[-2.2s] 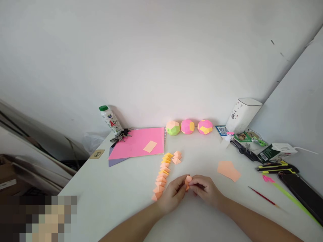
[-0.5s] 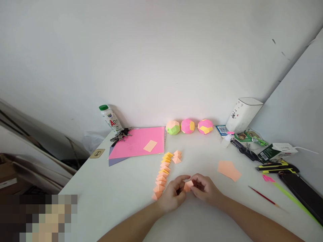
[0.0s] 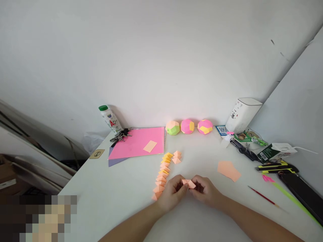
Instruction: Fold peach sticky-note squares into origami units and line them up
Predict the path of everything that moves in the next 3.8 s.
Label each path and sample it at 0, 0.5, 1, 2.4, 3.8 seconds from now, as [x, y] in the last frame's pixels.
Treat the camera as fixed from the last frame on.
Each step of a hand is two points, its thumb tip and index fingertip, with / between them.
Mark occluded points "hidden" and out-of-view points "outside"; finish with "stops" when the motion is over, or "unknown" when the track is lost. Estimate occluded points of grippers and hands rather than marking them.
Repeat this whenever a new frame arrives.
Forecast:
left hand: [188, 183]/[188, 189] [187, 181]/[183, 191] [187, 182]/[183, 191] [187, 185]/[194, 186] [189, 190]/[194, 183]
right hand: [189, 190]/[195, 190] [192, 189]/[192, 192] [191, 189]/[192, 194] [191, 186]/[195, 189] [194, 193]/[187, 181]

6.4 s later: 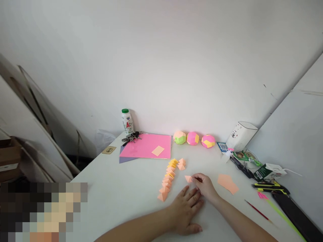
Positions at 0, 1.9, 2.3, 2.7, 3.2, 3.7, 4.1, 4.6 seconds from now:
peach origami unit: [189, 179] [180, 169] stops
peach sticky-note square: [227, 182] [224, 180] [218, 178] [212, 175] [189, 182] stops
right hand: [192, 177]/[191, 179] [224, 180]/[224, 178] unknown

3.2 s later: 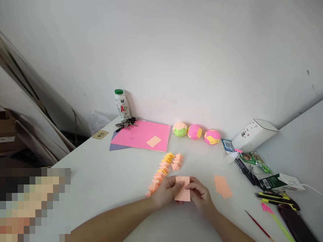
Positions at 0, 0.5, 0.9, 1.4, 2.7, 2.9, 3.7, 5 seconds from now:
left hand: [186, 181]/[187, 191] [184, 181]/[185, 189] [186, 184]/[180, 190] [184, 179]/[181, 185] [184, 181]/[184, 194] [187, 188]/[187, 193] [186, 184]/[185, 193] [185, 183]/[182, 192]
right hand: [190, 189]/[187, 191] [186, 187]/[186, 187] [190, 184]/[193, 191] [191, 187]/[188, 182] [187, 188]/[186, 196] [187, 188]/[188, 195] [188, 185]/[188, 190] [187, 186]/[189, 193]

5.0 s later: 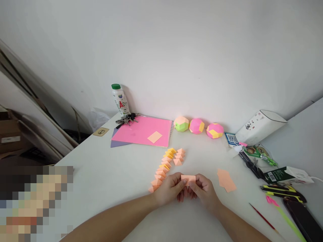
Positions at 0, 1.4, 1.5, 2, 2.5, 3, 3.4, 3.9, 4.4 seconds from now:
left hand: [188, 178]/[184, 186] [190, 180]/[186, 189] [190, 180]/[185, 189] [191, 184]/[184, 189] [188, 188]/[182, 189] [189, 190]/[186, 191] [187, 189]/[186, 190] [188, 185]/[187, 188] [187, 190]/[184, 189]
right hand: [190, 181]/[192, 187] [190, 180]/[192, 188] [191, 180]/[192, 188] [191, 181]/[193, 189] [190, 181]/[193, 189] [188, 188]/[188, 191] [191, 191]/[189, 191] [193, 183]/[194, 185] [191, 186]/[189, 189]

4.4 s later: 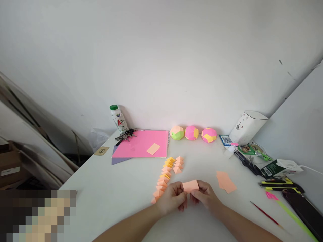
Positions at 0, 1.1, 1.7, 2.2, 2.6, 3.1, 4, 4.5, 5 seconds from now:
peach sticky-note square: [190, 186] [189, 185] [190, 187] [190, 187] [190, 187] [190, 190] [189, 189] [185, 183] [188, 182]
left hand: [188, 195]/[185, 195] [188, 186]/[183, 190] [187, 185]/[185, 186] [187, 185]/[185, 186] [187, 184]/[185, 186] [188, 186]/[185, 187] [187, 184]/[185, 193] [183, 179]/[182, 185] [184, 184]/[186, 191]
right hand: [191, 191]/[190, 194] [191, 185]/[192, 189] [189, 190]/[189, 188] [194, 185]/[189, 187] [193, 187]/[189, 188] [193, 191]/[190, 189] [193, 183]/[191, 178] [190, 192]/[188, 192] [191, 187]/[188, 189]

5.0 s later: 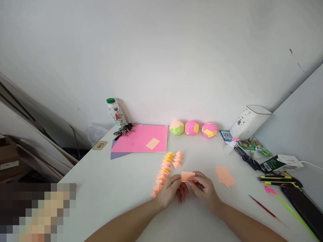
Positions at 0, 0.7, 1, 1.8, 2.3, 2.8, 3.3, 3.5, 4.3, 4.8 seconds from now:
peach sticky-note square: [188, 177] [189, 181] [187, 184] [185, 184] [187, 180] [187, 180] [188, 180] [189, 179] [189, 180] [185, 180]
left hand: [184, 179]/[186, 186] [189, 187]/[185, 189] [188, 190]/[187, 191] [186, 191]/[185, 190] [188, 186]/[190, 188] [188, 187]/[189, 187] [184, 188]/[182, 186] [184, 186]/[180, 185] [184, 176]/[182, 181] [185, 175]/[184, 182]
right hand: [191, 182]/[188, 184] [190, 185]/[189, 185] [189, 189]/[189, 187] [193, 191]/[190, 189] [189, 186]/[187, 187] [189, 186]/[188, 189] [192, 188]/[195, 189] [192, 186]/[196, 188] [192, 185]/[193, 185] [189, 188]/[188, 188]

